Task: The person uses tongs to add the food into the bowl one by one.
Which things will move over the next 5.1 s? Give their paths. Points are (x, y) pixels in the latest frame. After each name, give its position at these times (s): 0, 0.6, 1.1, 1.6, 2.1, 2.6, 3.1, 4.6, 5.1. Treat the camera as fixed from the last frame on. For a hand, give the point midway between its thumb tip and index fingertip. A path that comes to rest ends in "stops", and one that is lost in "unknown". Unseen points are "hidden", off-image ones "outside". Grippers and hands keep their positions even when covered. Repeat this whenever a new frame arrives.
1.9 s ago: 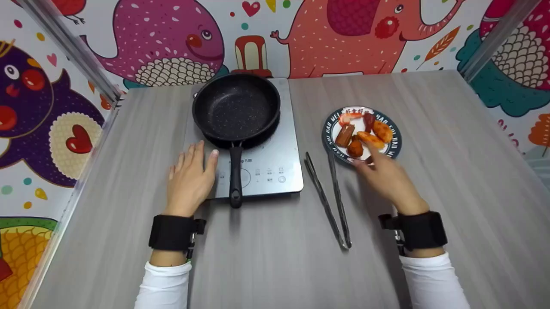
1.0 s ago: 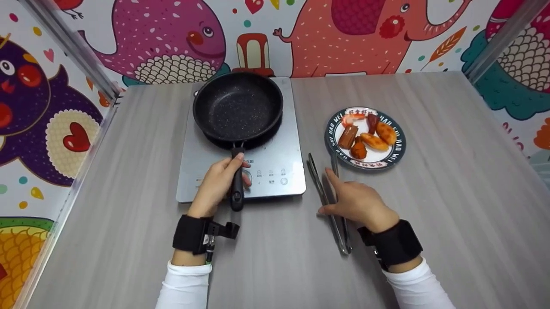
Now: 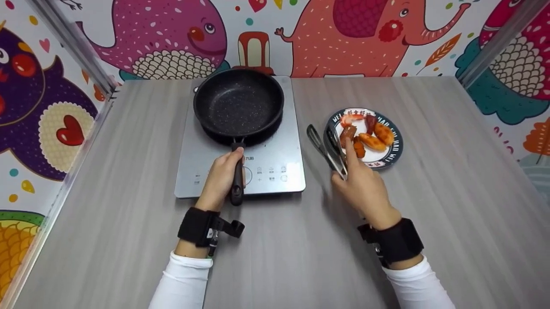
metal tongs: (337, 161) (372, 145) (396, 144) (409, 147) (399, 152) (422, 140) (420, 142) (412, 150) (406, 156)
right hand: (342, 159) (378, 146) (396, 151) (410, 155) (398, 156) (419, 148) (422, 147) (414, 158) (409, 164)

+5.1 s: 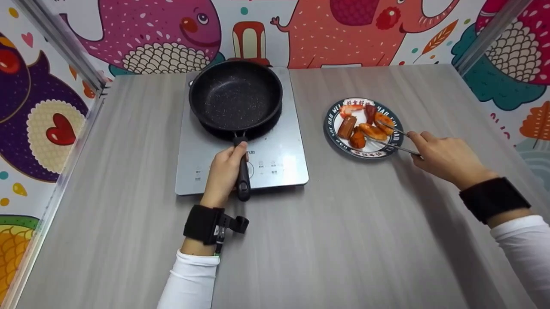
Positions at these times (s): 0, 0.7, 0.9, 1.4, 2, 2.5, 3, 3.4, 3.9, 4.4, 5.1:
metal tongs: (407, 144) (401, 146) (400, 145) (403, 147) (405, 147) (398, 142) (384, 139) (362, 137) (336, 132) (311, 121) (291, 106)
golden orange chicken wing: (373, 131) (371, 130) (370, 129) (371, 124) (371, 115) (365, 107) (353, 101) (330, 96) (302, 91) (276, 83) (253, 75)
right hand: (411, 153) (402, 157) (401, 156) (402, 154) (397, 150) (390, 147) (378, 141) (355, 139) (329, 136) (306, 127) (281, 112)

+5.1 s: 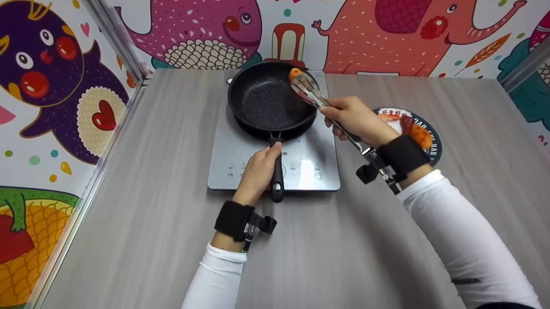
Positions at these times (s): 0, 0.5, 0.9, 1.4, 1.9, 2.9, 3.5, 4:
metal tongs: (330, 111) (306, 108) (291, 109) (280, 109) (278, 107) (297, 104) (317, 113) (328, 130)
golden orange chicken wing: (297, 76) (276, 81) (262, 86) (253, 89) (251, 98) stops
right hand: (319, 116) (297, 114) (283, 116) (272, 117) (271, 119) (287, 111) (309, 116) (324, 133)

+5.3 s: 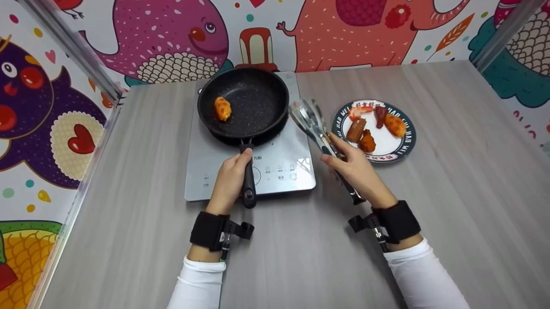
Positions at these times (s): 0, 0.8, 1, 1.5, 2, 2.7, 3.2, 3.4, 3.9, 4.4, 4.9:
metal tongs: (327, 148) (358, 157) (369, 164) (383, 167) (386, 168) (396, 172) (399, 172) (397, 170) (398, 168) (401, 170) (403, 164)
reddish brown chicken drumstick: (367, 142) (367, 142) (367, 142) (367, 142) (367, 142) (375, 141) (379, 141) (379, 139) (379, 139) (379, 139) (380, 128)
right hand: (325, 147) (359, 151) (368, 158) (383, 165) (384, 169) (394, 170) (399, 170) (396, 169) (395, 168) (399, 168) (398, 161)

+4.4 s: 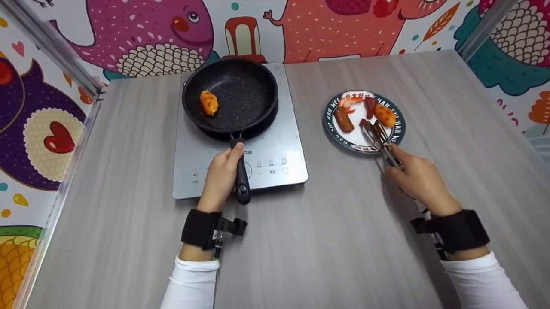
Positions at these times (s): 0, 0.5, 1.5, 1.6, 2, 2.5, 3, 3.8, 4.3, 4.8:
metal tongs: (392, 160) (393, 154) (345, 129) (337, 127) (310, 130) (285, 140) (273, 138) (258, 128) (246, 126) (240, 125)
reddish brown chicken drumstick: (370, 130) (370, 119) (313, 87) (304, 85) (271, 89) (246, 107) (234, 110) (225, 112) (217, 116) (211, 118)
right hand: (389, 158) (389, 152) (339, 129) (331, 127) (303, 129) (280, 139) (267, 138) (254, 134) (247, 135) (243, 132)

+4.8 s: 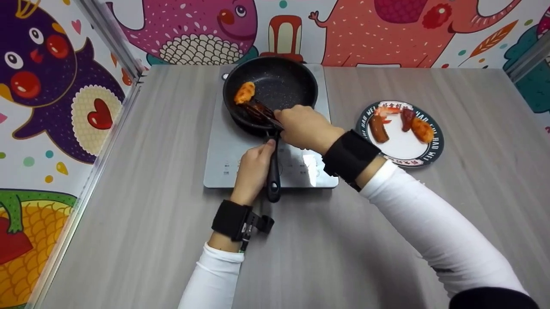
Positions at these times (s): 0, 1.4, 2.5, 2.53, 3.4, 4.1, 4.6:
metal tongs: (278, 123) (302, 130) (308, 143) (308, 143) (325, 154) (350, 139) (361, 139)
right hand: (280, 129) (298, 131) (306, 145) (306, 146) (322, 154) (348, 140) (357, 140)

